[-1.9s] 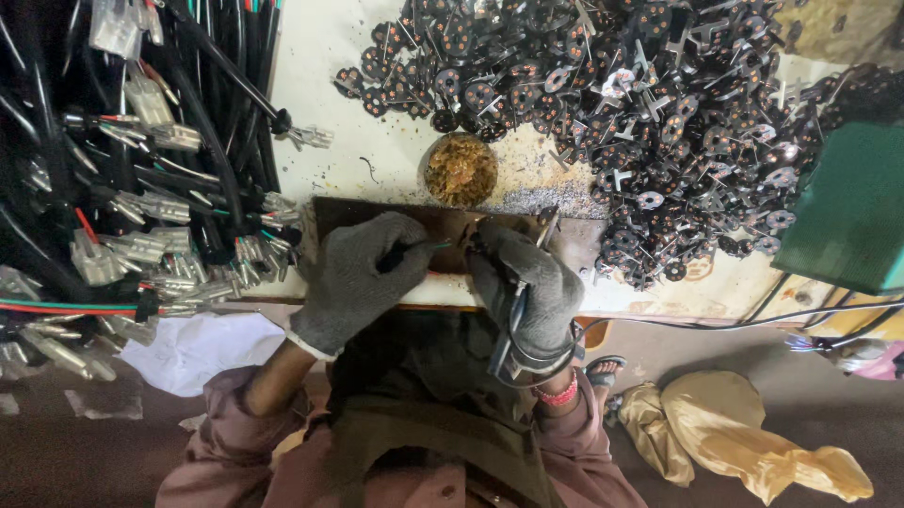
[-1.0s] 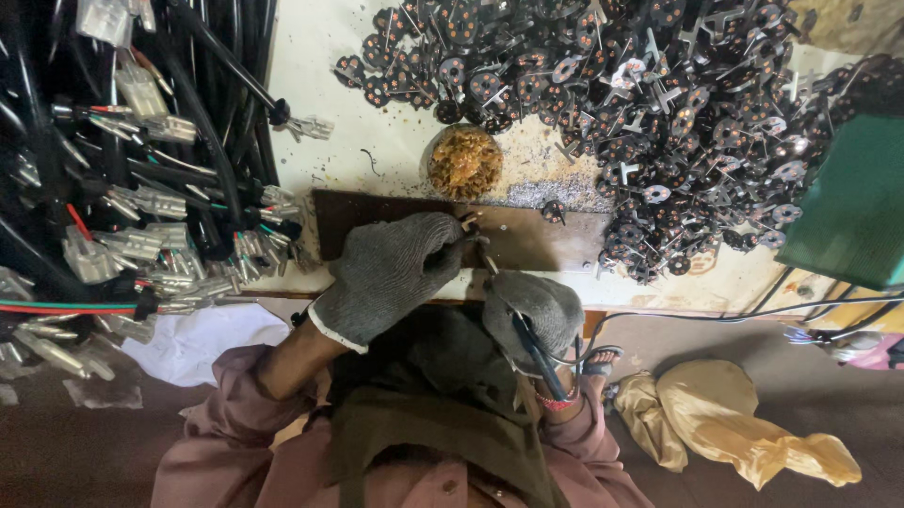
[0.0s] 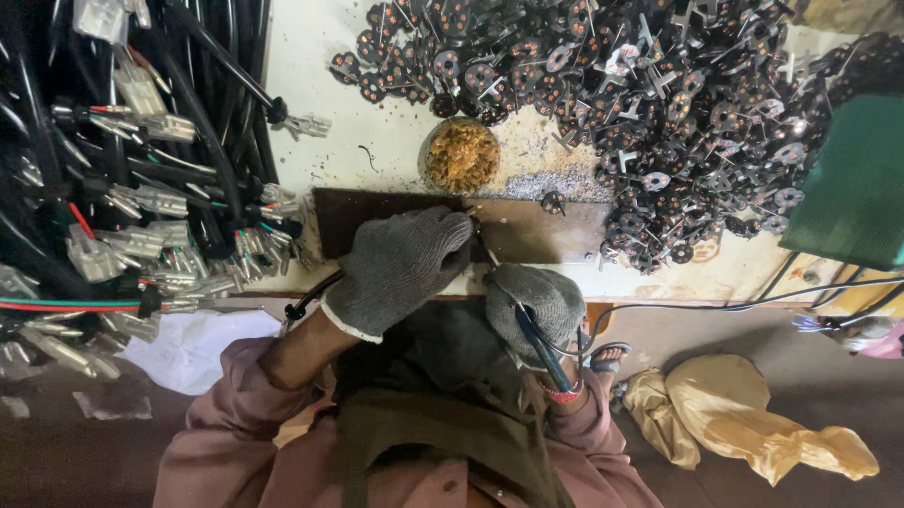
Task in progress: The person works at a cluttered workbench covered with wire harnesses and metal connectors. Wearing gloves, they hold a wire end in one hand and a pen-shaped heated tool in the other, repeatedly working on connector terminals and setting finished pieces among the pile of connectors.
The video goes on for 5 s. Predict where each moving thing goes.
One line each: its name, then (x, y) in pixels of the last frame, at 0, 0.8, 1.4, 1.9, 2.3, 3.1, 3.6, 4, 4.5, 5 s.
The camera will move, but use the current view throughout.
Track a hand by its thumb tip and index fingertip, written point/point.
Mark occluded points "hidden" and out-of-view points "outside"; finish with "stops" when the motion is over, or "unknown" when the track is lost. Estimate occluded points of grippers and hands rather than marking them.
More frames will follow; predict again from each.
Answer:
pen-shaped soldering iron: (524, 316) (520, 314) (516, 315) (514, 315) (568, 337) (528, 284) (591, 287) (579, 323) (546, 300) (535, 306)
black wire harness with red and green leads: (318, 291) (320, 289) (320, 290) (321, 288) (288, 302) (291, 298) (289, 299) (324, 290) (320, 309) (320, 312)
round black connector disc with metal tab: (472, 222) (472, 222) (471, 220) (474, 222) (422, 228) (432, 222) (433, 220) (476, 243) (470, 240) (468, 236)
left hand: (464, 243)/(460, 230) (464, 252)/(460, 236) (461, 248)/(459, 235) (463, 250)/(456, 241) (420, 237)/(413, 233) (423, 239)/(417, 234) (422, 236)/(414, 237) (466, 263)/(460, 247) (466, 252)/(457, 238) (448, 281)/(456, 250)
right hand: (495, 311)/(506, 289) (486, 285)/(495, 272) (491, 301)/(505, 282) (494, 272)/(500, 255) (542, 321)/(538, 299) (513, 250)/(523, 225) (553, 241)/(564, 225) (567, 284)/(547, 269) (507, 259)/(531, 257) (543, 286)/(520, 258)

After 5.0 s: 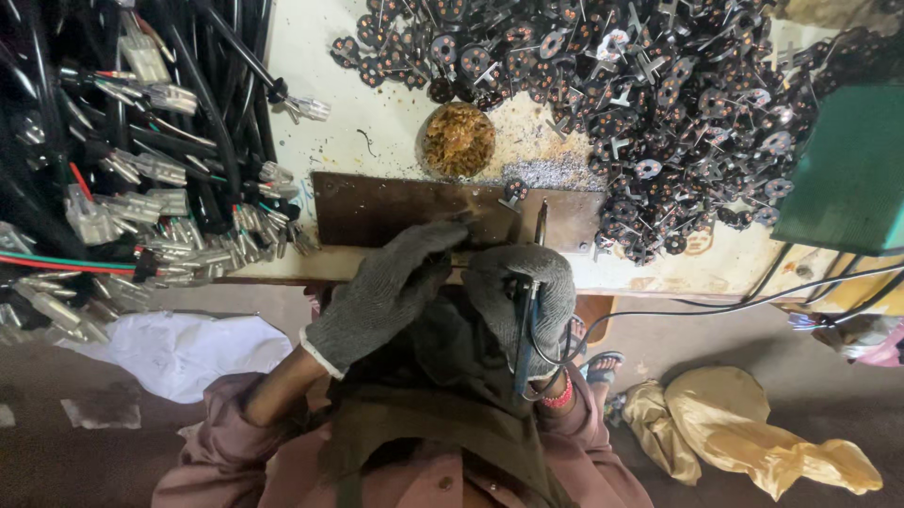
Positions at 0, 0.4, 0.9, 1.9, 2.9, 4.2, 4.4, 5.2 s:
pen-shaped soldering iron: (531, 299) (532, 302) (534, 290) (534, 287) (525, 289) (507, 279) (529, 282) (505, 323)
black wire harness with red and green leads: (316, 299) (455, 247) (450, 261) (456, 258) (427, 239) (316, 289) stops
round black connector disc with metal tab: (465, 228) (464, 227) (447, 207) (464, 213) (424, 196) hidden hidden hidden
round black connector disc with metal tab: (514, 190) (514, 190) (514, 190) (514, 190) hidden (464, 214) stops
left hand: (444, 271)/(452, 240) (451, 280)/(451, 264) (444, 272)/(445, 258) (455, 269)/(454, 261) (427, 256)/(424, 249) (448, 244)/(443, 234) (449, 243)/(442, 231) (456, 253)/(448, 242)
right hand: (538, 279)/(516, 253) (510, 281)/(500, 255) (522, 270)/(520, 245) (483, 267)/(519, 246) (473, 249)/(509, 245) (459, 250)/(476, 225) (495, 250)/(506, 229) (480, 293)/(488, 283)

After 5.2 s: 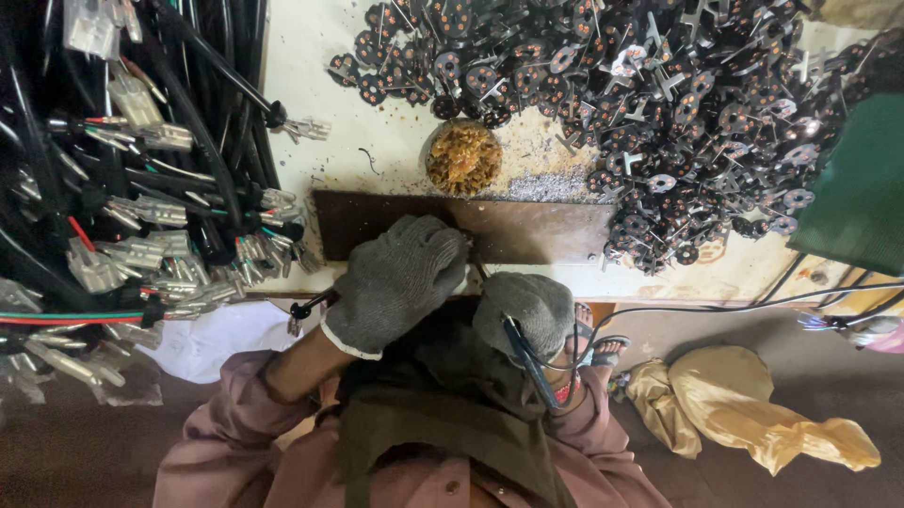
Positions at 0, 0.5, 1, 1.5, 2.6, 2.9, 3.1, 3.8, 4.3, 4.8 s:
pen-shaped soldering iron: (511, 329) (517, 324) (521, 320) (516, 322) (516, 330) (516, 333) (510, 331) (570, 302) (570, 294) (554, 282)
black wire harness with red and green leads: (319, 299) (321, 298) (321, 296) (321, 297) (321, 299) (322, 299) (322, 297) (293, 300) stops
round black connector disc with metal tab: (470, 246) (469, 240) (470, 236) (469, 237) hidden hidden hidden (430, 235) (437, 231) (437, 232)
left hand: (462, 260)/(453, 250) (463, 259)/(452, 251) (462, 261)/(454, 246) (464, 257)/(451, 250) (465, 261)/(453, 256) (459, 265)/(450, 258) (460, 259)/(448, 258) (422, 240)/(412, 246) (426, 233)/(416, 239) (425, 233)/(414, 237)
right hand: (487, 297)/(494, 289) (492, 301)/(500, 292) (497, 305)/(505, 299) (496, 308)/(503, 304) (494, 302)/(500, 289) (492, 296)/(493, 292) (489, 299)/(490, 291) (534, 256)/(550, 241) (529, 238)/(558, 230) (524, 228)/(546, 215)

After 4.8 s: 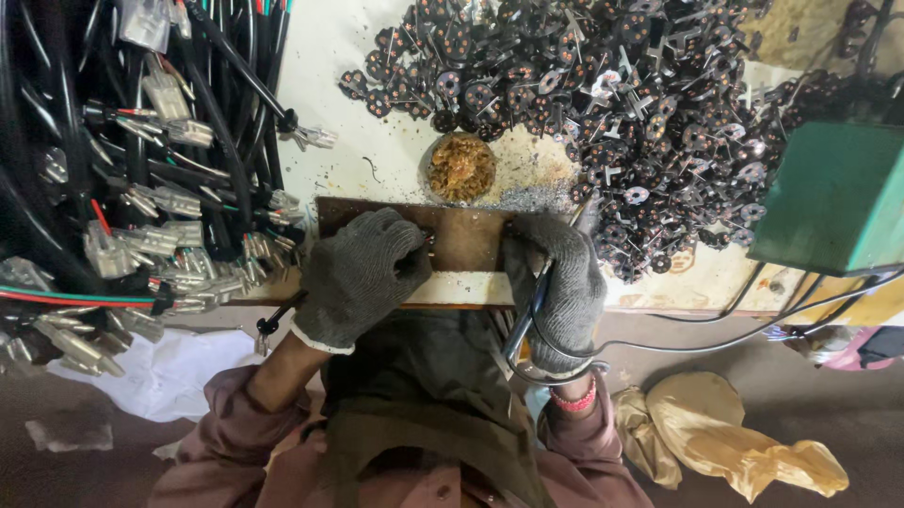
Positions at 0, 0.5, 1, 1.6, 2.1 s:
pen-shaped soldering iron: (541, 289) (485, 308) (564, 354) (529, 298) hidden
black wire harness with red and green leads: (287, 308) (287, 307) (329, 299) (433, 263) hidden
round black connector disc with metal tab: (429, 244) (430, 246) (480, 251) (477, 262) hidden
left hand: (419, 246)/(408, 249) (419, 246)/(412, 246) (467, 264)/(459, 253) (433, 281)/(430, 249) (648, 237)/(664, 221)
right hand: (512, 240)/(533, 225) (487, 267)/(484, 241) (529, 309)/(521, 307) (502, 262)/(520, 259) (541, 238)/(572, 226)

